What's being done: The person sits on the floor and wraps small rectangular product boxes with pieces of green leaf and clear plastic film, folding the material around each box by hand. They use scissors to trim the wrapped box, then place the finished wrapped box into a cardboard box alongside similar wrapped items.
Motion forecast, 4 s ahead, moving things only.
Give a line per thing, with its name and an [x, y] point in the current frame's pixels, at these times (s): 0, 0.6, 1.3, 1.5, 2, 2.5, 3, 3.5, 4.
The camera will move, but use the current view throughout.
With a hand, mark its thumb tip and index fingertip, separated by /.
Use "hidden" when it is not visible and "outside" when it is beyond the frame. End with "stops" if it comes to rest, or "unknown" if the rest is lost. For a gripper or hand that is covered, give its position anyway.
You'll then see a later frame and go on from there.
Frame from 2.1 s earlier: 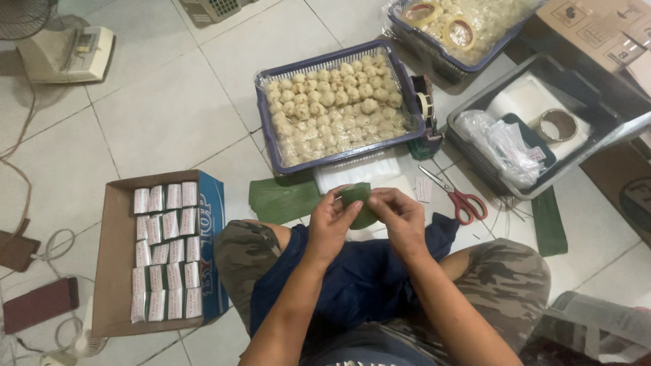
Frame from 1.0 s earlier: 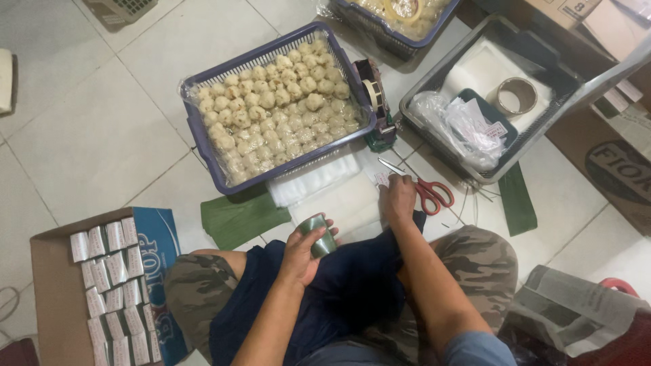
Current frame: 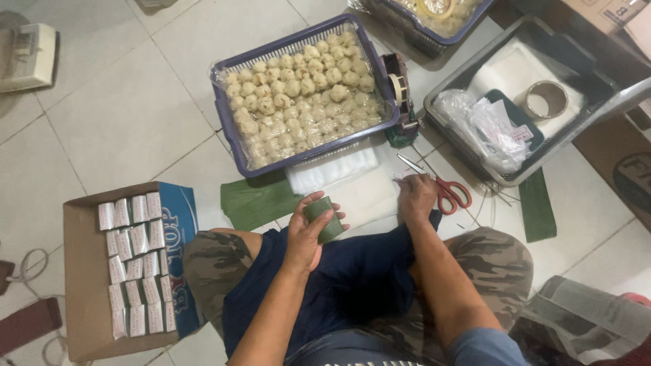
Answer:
green leaf-wrapped packet: [323, 219] [291, 224] [285, 233] [283, 233] [317, 226] [336, 220] [336, 211] [336, 199] [336, 219]
small printed paper label: hidden [327, 277] [303, 226] [301, 229] hidden hidden hidden hidden hidden
left hand: [330, 213]/[323, 194] [304, 216]/[292, 191] [306, 224]/[291, 196] [305, 217]/[289, 201] [318, 214]/[317, 203] [324, 212]/[326, 210] [319, 204]/[321, 204] [337, 215]/[332, 205] [341, 234]/[336, 229]
right hand: [403, 182]/[405, 180] [331, 258]/[328, 254] [313, 223]/[313, 211] [313, 227]/[306, 210] [331, 230]/[324, 203] [432, 134]/[432, 128] [421, 131]/[419, 130] [412, 150]/[412, 150] [352, 220]/[364, 196]

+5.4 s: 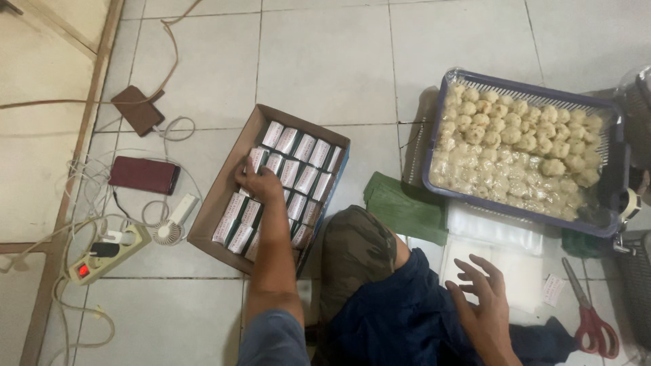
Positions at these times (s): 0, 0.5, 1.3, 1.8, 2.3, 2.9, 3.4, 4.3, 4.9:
translucent plastic sheet: hidden hidden [564, 301] [574, 315] [503, 275] [476, 265] [503, 111] [429, 111] [469, 151]
left hand: [262, 164]/[247, 154] [297, 155]/[258, 148] [467, 251]/[474, 239] [477, 307]/[494, 280] [486, 265]/[481, 255] [465, 259]/[458, 254] [485, 108]/[496, 98] [437, 139]/[430, 142] [473, 158]/[466, 155]
right hand: [449, 285]/[457, 262] [444, 289]/[450, 266] [579, 309]/[597, 305] [562, 314]/[600, 310] [522, 280]/[523, 279] [492, 276]/[493, 274] [508, 276]/[518, 267] [491, 281]/[495, 274] [500, 272]/[501, 266]

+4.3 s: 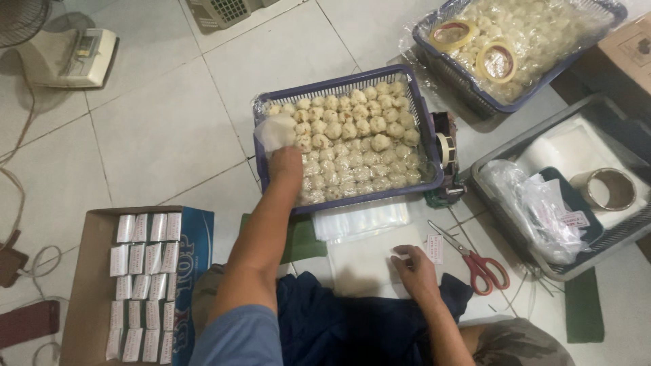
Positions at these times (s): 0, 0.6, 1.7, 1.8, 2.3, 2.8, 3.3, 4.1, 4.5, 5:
green leaf wrapper: [302, 239] [302, 239] [302, 239] [302, 239] [302, 239] [302, 239] [302, 239] [291, 232] [288, 241] [319, 284]
translucent plastic sheet: [276, 133] [312, 158] [344, 256] [340, 257] [352, 252] [353, 264] [354, 279] [375, 273] [395, 270] [355, 277]
pale dough ball: hidden [313, 165] [335, 266] [332, 262] [340, 265] [352, 268] [353, 280] [376, 275] [403, 275] [350, 277]
left hand: [294, 154]/[294, 158] [315, 163]/[315, 161] [310, 269]/[327, 233] [341, 275]/[328, 237] [353, 277]/[351, 245] [366, 275]/[348, 239] [370, 290]/[340, 252] [265, 235]/[263, 229] [278, 236]/[279, 225] [327, 244]/[366, 249]
right hand: [393, 259]/[397, 250] [391, 249]/[392, 242] [339, 293]/[342, 270] [348, 277]/[353, 257] [351, 287]/[359, 263] [373, 285]/[398, 251] [378, 298]/[377, 275] [377, 275]/[382, 258] [397, 277]/[400, 261] [357, 282]/[363, 263]

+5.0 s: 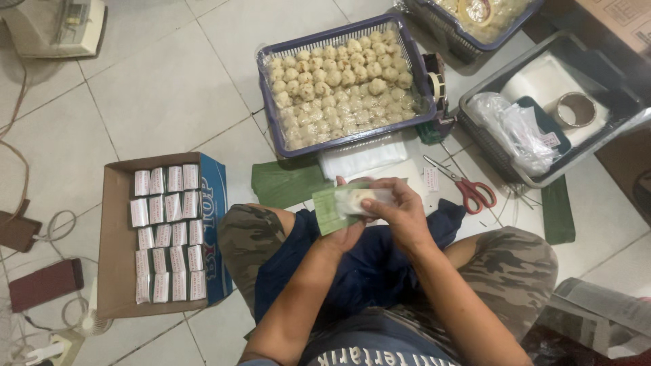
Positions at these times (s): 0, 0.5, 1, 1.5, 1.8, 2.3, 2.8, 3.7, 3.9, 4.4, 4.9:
green leaf wrapper: [334, 208] [372, 196] [372, 183] [361, 209] [376, 209] [374, 209] [387, 208] [353, 199] [345, 189] [352, 197] [339, 223]
clear plastic sleeve: hidden hidden hidden [363, 160] [363, 160] [361, 165] [338, 170] [283, 185] [309, 197] [350, 200] [364, 211]
left hand: [336, 178]/[372, 180] [370, 192]/[361, 173] [360, 199]/[368, 171] [362, 205]/[357, 201] [338, 168]/[329, 173] [316, 168]/[313, 169] [307, 171]/[303, 170] [268, 187]/[262, 185] [300, 200]/[298, 197] [354, 202]/[346, 181] [345, 217]/[338, 205]
right hand: [368, 203]/[371, 189] [375, 204]/[374, 190] [368, 208]/[375, 183] [371, 216]/[375, 201] [382, 207]/[385, 195] [380, 210]/[385, 196] [390, 208]/[394, 197] [353, 199]/[358, 185] [353, 193]/[353, 178] [372, 195]/[366, 192] [409, 177]/[409, 177]

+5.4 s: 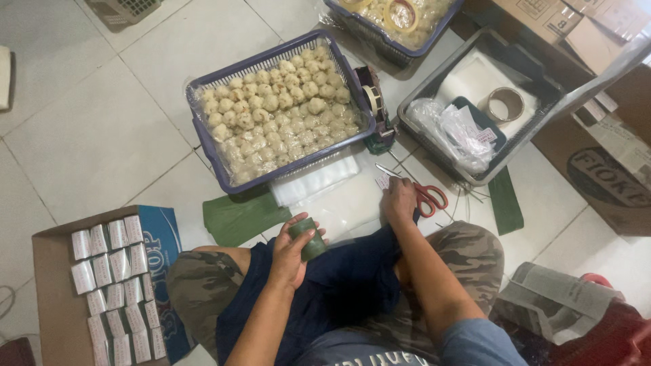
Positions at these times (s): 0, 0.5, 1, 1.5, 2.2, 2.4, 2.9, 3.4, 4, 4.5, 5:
green leaf wrapper: [307, 238] [304, 237] [288, 248] [298, 233] [286, 234] [286, 233] [283, 233] [308, 231] [311, 230] [318, 223] [316, 211]
clear plastic sleeve: [309, 237] [306, 237] [287, 250] hidden hidden hidden hidden hidden hidden hidden hidden
small printed paper label: [384, 183] [384, 183] [385, 182] [315, 263] [283, 242] [280, 239] [280, 240] hidden hidden hidden hidden
left hand: [313, 232]/[306, 216] [310, 231]/[301, 215] [294, 241]/[284, 224] [305, 229]/[292, 206] [296, 228]/[280, 209] [294, 226]/[279, 212] [294, 224]/[280, 208] [298, 226]/[298, 213] [295, 222]/[297, 220] [303, 216]/[303, 214] [315, 224]/[311, 218]
right hand: [385, 188]/[390, 179] [386, 188]/[392, 178] [393, 180]/[396, 174] [329, 246]/[326, 242] [303, 232]/[300, 220] [305, 237]/[304, 216] [303, 234]/[305, 215] [313, 236]/[304, 210] [390, 125]/[386, 125] [387, 138]/[385, 138] [368, 165]/[365, 161]

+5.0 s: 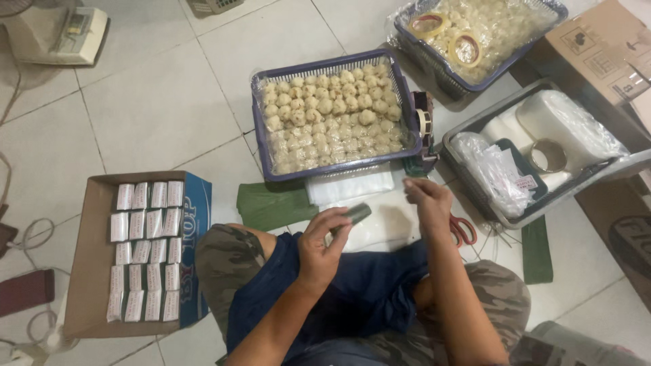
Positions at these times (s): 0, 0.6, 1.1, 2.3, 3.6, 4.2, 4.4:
green leaf wrapper: [353, 216] [358, 234] [226, 227] hidden hidden hidden hidden
left hand: [349, 228]/[347, 221] [354, 246]/[354, 235] [240, 226]/[224, 221] [329, 219]/[325, 210] [385, 242]/[379, 220] [372, 249]/[370, 246] [366, 250]/[357, 246]
right hand: [408, 185]/[405, 181] [367, 240]/[363, 219] [316, 235]/[312, 199] [420, 217]/[422, 214] [394, 218]/[394, 210] [387, 210]/[405, 191] [379, 202]/[392, 182]

